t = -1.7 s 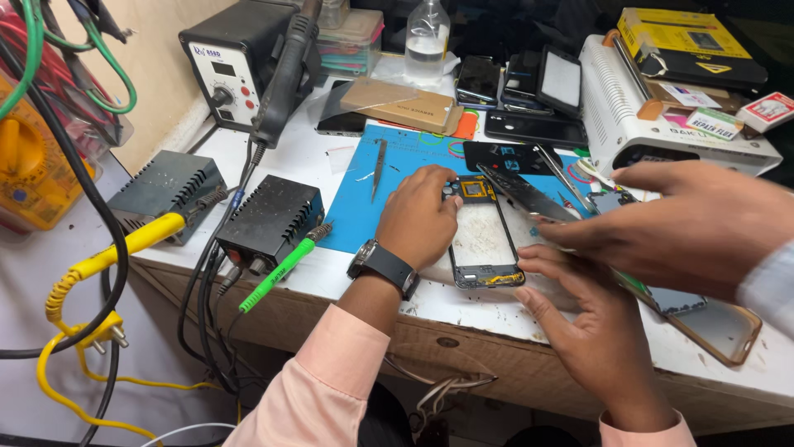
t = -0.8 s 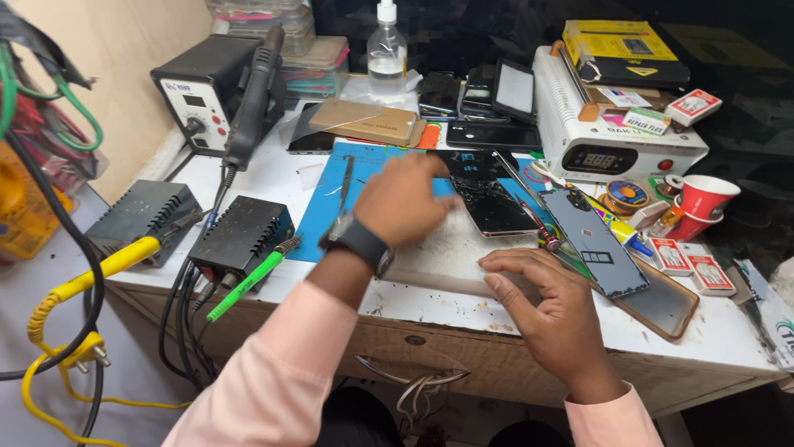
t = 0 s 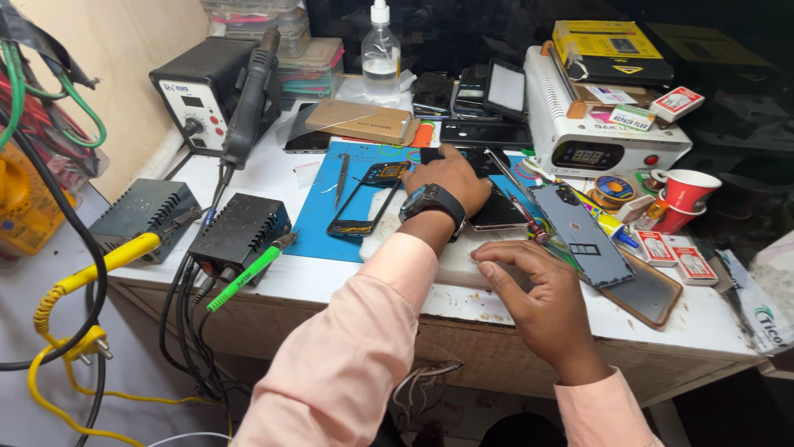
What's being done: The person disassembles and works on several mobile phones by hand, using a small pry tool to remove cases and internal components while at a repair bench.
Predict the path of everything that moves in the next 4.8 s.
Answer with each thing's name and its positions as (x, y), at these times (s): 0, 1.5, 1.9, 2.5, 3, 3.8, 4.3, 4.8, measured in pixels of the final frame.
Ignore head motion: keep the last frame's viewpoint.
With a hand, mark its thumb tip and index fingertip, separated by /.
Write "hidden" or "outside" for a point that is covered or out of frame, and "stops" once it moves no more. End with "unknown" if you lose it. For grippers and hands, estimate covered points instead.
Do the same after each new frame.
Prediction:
phone with cracked screen: (496, 205) (458, 168) (457, 167) (466, 164) (445, 166) (451, 172) stops
left hand: (489, 181)/(441, 146) (428, 176)/(426, 138) (422, 178)/(418, 138) (479, 212)/(443, 144) (427, 189)/(445, 175) (436, 199)/(442, 170) (441, 179)/(444, 174) (436, 152)/(443, 174)
right hand: (485, 268)/(480, 259) (489, 177)/(487, 158) (478, 190)/(482, 162) (490, 189)/(477, 181) (459, 216)/(447, 201) (460, 213)/(461, 196) (456, 217)/(457, 200) (454, 218)/(457, 199)

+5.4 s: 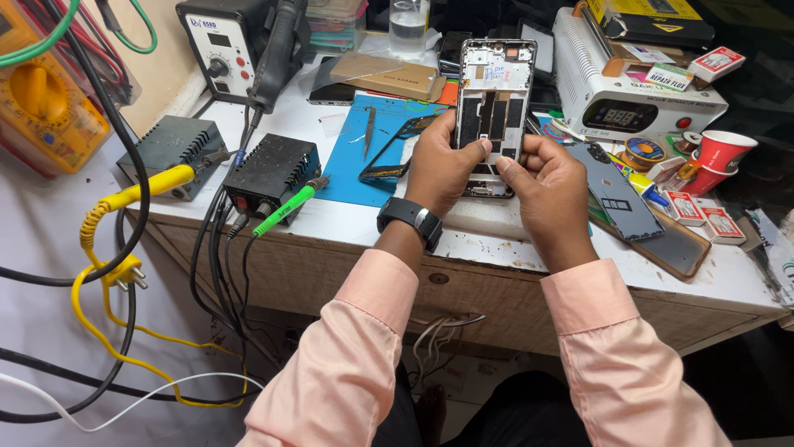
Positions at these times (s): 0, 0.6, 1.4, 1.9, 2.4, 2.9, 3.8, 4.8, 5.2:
phone with cracked screen: (494, 119) (483, 110) (492, 106) (504, 106) (513, 97) (495, 98) (491, 96) (498, 97) (500, 104)
left hand: (487, 141)/(487, 124) (485, 131)/(481, 116) (495, 129)/(501, 117) (499, 130)/(505, 101) (517, 145)/(505, 87) (502, 147)/(481, 86) (500, 145)/(482, 84) (496, 147)/(475, 85) (483, 139)/(466, 87)
right hand: (499, 162)/(501, 140) (489, 169)/(513, 123) (467, 184)/(513, 113) (502, 169)/(515, 112) (499, 177)/(508, 120) (511, 165)/(504, 134) (501, 169)/(501, 130) (514, 157)/(511, 131) (519, 151)/(526, 118)

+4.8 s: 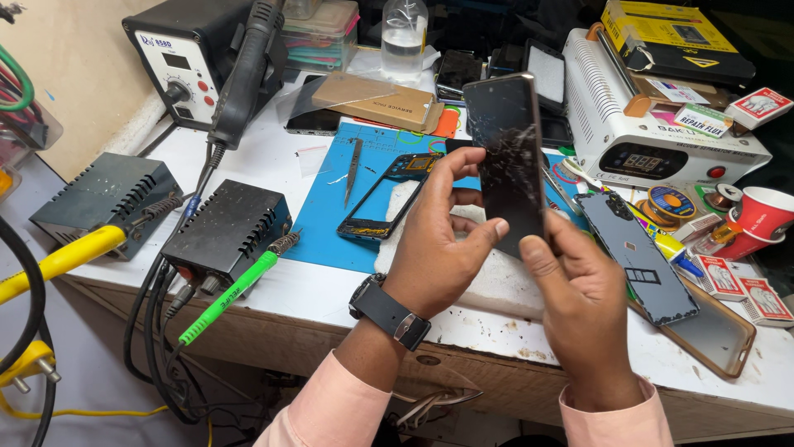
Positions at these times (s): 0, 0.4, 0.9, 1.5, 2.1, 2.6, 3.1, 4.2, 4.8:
phone with cracked screen: (509, 166) (512, 176) (507, 181) (499, 182) (500, 186) (503, 186) (505, 184) (506, 183) (490, 190)
left hand: (505, 228)/(481, 151) (489, 217)/(470, 154) (480, 202)/(466, 155) (481, 205)/(473, 166) (482, 208)/(481, 181) (484, 208)/(484, 184) (486, 208)/(485, 186) (476, 198)/(501, 182) (475, 210)/(495, 189)
right hand: (527, 243)/(523, 205) (533, 234)/(542, 190) (524, 238)/(534, 199) (522, 238)/(529, 198) (521, 242)/(532, 198) (523, 242)/(533, 200) (524, 242)/(535, 200) (493, 281)/(496, 214) (503, 272)/(497, 233)

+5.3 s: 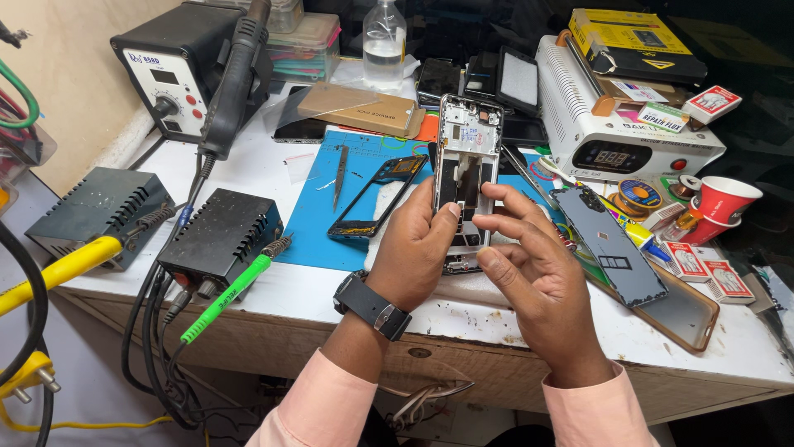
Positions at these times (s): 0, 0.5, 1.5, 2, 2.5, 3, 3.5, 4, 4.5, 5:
phone with cracked screen: (466, 184) (466, 184) (467, 185) (476, 190) (478, 189) (495, 190) (630, 287) (649, 314) (666, 331) (657, 352)
left hand: (456, 204)/(470, 186) (457, 207)/(469, 197) (459, 208)/(470, 195) (463, 211)/(475, 189) (465, 216)/(475, 192) (487, 230)/(490, 187) (587, 388)/(596, 279) (604, 411)/(614, 302) (601, 430)/(619, 325) outside/(611, 333)
right hand: (483, 256)/(477, 222) (484, 254)/(478, 224) (486, 255)/(481, 224) (504, 237)/(525, 195) (451, 189)/(508, 128) (465, 163)/(524, 131) (682, 293)/(577, 226) (708, 326)/(596, 247) (718, 349)/(602, 271) (741, 369)/(627, 252)

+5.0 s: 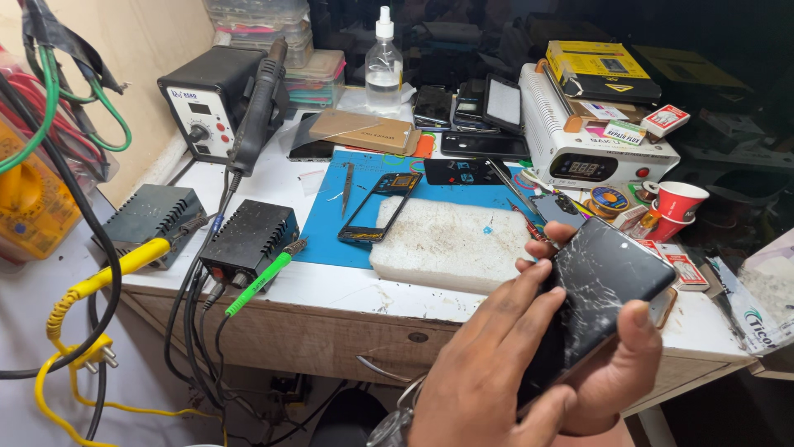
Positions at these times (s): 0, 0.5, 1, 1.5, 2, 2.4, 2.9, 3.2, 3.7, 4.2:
phone with cracked screen: (593, 304) (609, 395) (598, 412) (577, 390) (487, 290) (431, 192) stops
silver metal tweezers: (511, 186) (511, 186) (511, 186) (511, 186) (511, 186) (511, 186) (511, 186) (488, 165) (493, 129) (503, 186)
left hand: (563, 398)/(555, 289) (542, 430)/(524, 347) (586, 435)/(548, 327) (589, 422)/(532, 304) (498, 289)/(485, 241) (434, 175)/(434, 166) (435, 177)/(432, 164) (431, 179)/(430, 165) stops
right hand: (642, 304)/(578, 236) (696, 378)/(588, 316) (667, 380)/(570, 332) (633, 347)/(527, 310) (520, 254)/(493, 223) (580, 157)/(562, 140) (514, 170)/(516, 159) (505, 179)/(499, 165) (502, 129)/(502, 95) (520, 181)/(516, 151)

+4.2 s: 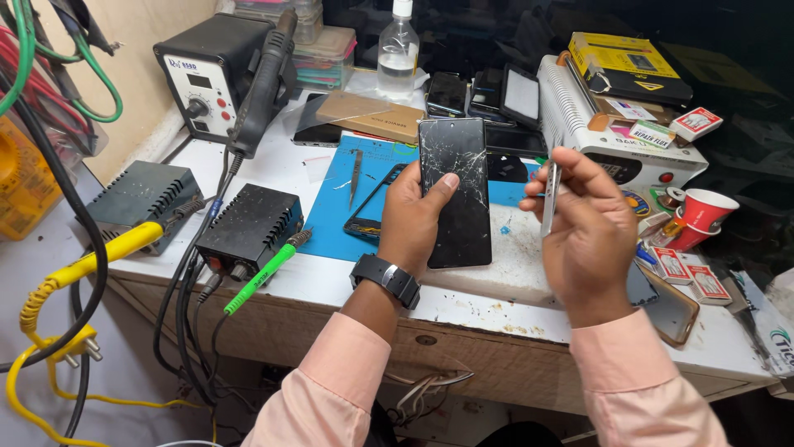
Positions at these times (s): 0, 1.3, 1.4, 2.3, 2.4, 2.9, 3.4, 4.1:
phone with cracked screen: (454, 194) (460, 197) (460, 196) (481, 253) (479, 253) (472, 249) stops
silver metal tweezers: (550, 196) (576, 221) (577, 220) (634, 233) (635, 236) (616, 228) (603, 229) (585, 229)
left hand: (453, 176)/(458, 159) (460, 182)/(462, 166) (465, 186)/(464, 166) (485, 281)/(488, 255) (483, 280)/(489, 254) (511, 282)/(495, 239) (524, 292)/(520, 225) (519, 288)/(520, 224)
right hand: (559, 188)/(557, 155) (552, 213)/(535, 202) (558, 211)/(535, 200) (620, 224)/(589, 199) (618, 224)/(584, 210) (585, 220)/(561, 231) (571, 227)/(552, 243) (561, 231)/(547, 248)

